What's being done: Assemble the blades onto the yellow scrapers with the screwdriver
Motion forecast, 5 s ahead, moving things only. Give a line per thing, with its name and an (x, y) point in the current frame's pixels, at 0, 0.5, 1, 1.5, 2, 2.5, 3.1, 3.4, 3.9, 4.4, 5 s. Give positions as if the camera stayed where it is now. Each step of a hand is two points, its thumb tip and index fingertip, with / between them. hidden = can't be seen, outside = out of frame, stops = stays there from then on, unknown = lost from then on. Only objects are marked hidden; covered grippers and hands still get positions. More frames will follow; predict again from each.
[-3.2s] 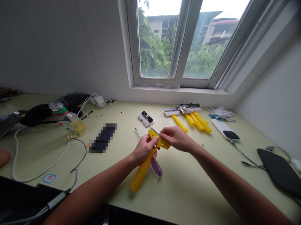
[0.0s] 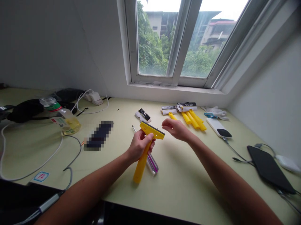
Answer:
yellow scraper: (144, 150) (145, 159) (145, 161) (147, 155) (156, 146) (154, 144) (139, 143) (141, 144) (142, 146) (143, 148) (137, 140)
small dark screw: (195, 150) (195, 150) (195, 150) (195, 150) (195, 150) (195, 150) (193, 147) (184, 141) (159, 129) (159, 130) (145, 121)
tiny metal nut: (163, 127) (152, 134) hidden hidden hidden hidden hidden hidden hidden hidden hidden
left hand: (155, 134)/(152, 136) (160, 139)/(157, 141) (162, 143)/(159, 144) (160, 143)/(157, 134) (161, 149)/(162, 144) (156, 144)/(161, 142) (152, 130)/(152, 124) (152, 129)/(150, 125) (155, 132)/(153, 128) (156, 134)/(154, 129) (144, 124)/(139, 121)
right hand: (163, 127)/(162, 128) (154, 135)/(153, 136) (155, 136)/(152, 127) (156, 135)/(153, 131) (160, 133)/(157, 125) (168, 127)/(162, 122) (196, 149)/(193, 151) (186, 143)/(186, 145) (160, 131)/(159, 131) (159, 132)/(160, 121) (151, 149)/(154, 143)

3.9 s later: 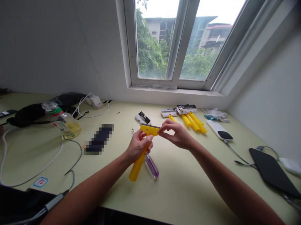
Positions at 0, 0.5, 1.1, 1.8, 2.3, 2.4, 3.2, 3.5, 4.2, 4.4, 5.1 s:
yellow scraper: (142, 150) (143, 151) (137, 144) (135, 142) (137, 145) stops
screwdriver with clear purple handle: (147, 159) (147, 159) (147, 159) (178, 133) (187, 120) (187, 119) (185, 121) (187, 121) (187, 121) (186, 120) (181, 123)
small dark screw: (159, 133) (159, 133) (145, 125) (142, 121) (146, 125) stops
left hand: (155, 136)/(153, 131) (156, 138)/(154, 133) (144, 127)/(139, 124) (140, 125)/(136, 122) (145, 128)/(140, 125) stops
right hand: (160, 134)/(159, 134) (159, 135)/(159, 125) (151, 152)/(154, 146) (185, 130)/(184, 130) (197, 116)/(200, 119) (197, 116)/(199, 119) (194, 120)/(197, 121) (195, 118)/(199, 120) (197, 117)/(201, 120) (196, 115)/(199, 119) (189, 129)/(191, 122)

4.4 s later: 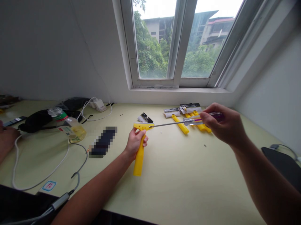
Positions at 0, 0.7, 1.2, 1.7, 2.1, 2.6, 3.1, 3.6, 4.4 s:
screwdriver with clear purple handle: (189, 121) (183, 125) (185, 122) (185, 118) (183, 120) (185, 122) (180, 118) (181, 120) (177, 121)
right hand: (200, 114)/(204, 119) (193, 129)/(195, 123) (197, 119)/(197, 108) (193, 119)/(196, 105) (192, 120)/(193, 107) (196, 114)/(200, 104) (190, 119)/(192, 109) (188, 120)/(191, 108) (186, 122)/(187, 113)

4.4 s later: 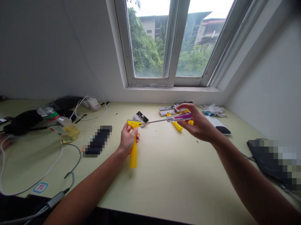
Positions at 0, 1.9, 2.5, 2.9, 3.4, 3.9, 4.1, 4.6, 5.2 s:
yellow scraper: (134, 143) (138, 137) (137, 142) (139, 145) (139, 146) (138, 147) (138, 147) (145, 148) (147, 144)
screwdriver with clear purple handle: (170, 119) (157, 148) stops
small dark screw: (198, 141) (198, 141) (198, 141) (198, 141) (198, 141) (198, 141) (198, 141) (197, 141) (171, 125)
tiny metal nut: (156, 131) (156, 131) (156, 131) (152, 126) hidden hidden hidden hidden hidden
left hand: (140, 128)/(136, 125) (137, 123)/(134, 123) (142, 125)/(141, 125) (146, 128)/(145, 127) (149, 131)/(149, 131) (148, 130)/(144, 129) (147, 131)/(140, 128) (151, 141)/(153, 144) (154, 145)/(156, 142)

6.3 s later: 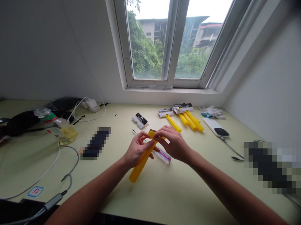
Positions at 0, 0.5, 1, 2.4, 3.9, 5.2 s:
yellow scraper: (145, 156) (145, 155) (144, 156) (131, 140) (139, 150) (136, 149)
screwdriver with clear purple handle: (157, 151) (157, 151) (157, 151) (167, 143) (175, 122) (172, 123)
small dark screw: (155, 137) (154, 136) (153, 136) (128, 123) (141, 130) (137, 130)
left hand: (155, 141)/(152, 139) (155, 141)/(153, 139) (155, 141)/(153, 139) (136, 125)/(133, 125) (147, 132)/(144, 132) (144, 132)/(140, 132)
right hand: (155, 138)/(155, 140) (155, 137)/(155, 138) (155, 136)/(157, 136) (176, 145)/(176, 144) (185, 122)/(190, 110) (183, 123)/(187, 109)

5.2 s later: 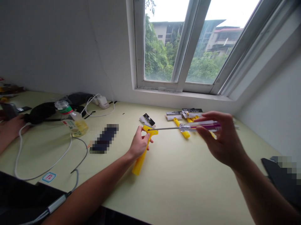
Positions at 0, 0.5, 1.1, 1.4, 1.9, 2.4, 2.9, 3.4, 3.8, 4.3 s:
yellow scraper: (143, 149) (144, 149) (144, 149) (145, 151) (143, 150) (142, 149) (141, 143) (143, 147) stops
screwdriver with clear purple handle: (186, 128) (186, 127) (187, 125) (189, 127) (186, 129) (184, 130) (189, 116) (191, 130) stops
left hand: (152, 133)/(148, 133) (152, 132)/(148, 131) (152, 132)/(148, 132) (154, 134)/(150, 133) (152, 133)/(148, 132) (151, 133)/(147, 133) (145, 127)/(143, 127) (150, 129)/(146, 129) stops
right hand: (197, 128)/(202, 114) (197, 129)/(202, 114) (196, 129)/(203, 109) (198, 128)/(205, 109) (196, 128)/(201, 114) (194, 128)/(197, 122) (200, 115)/(200, 113) (208, 122)/(210, 127) (204, 124)/(205, 128) (206, 125)/(207, 128)

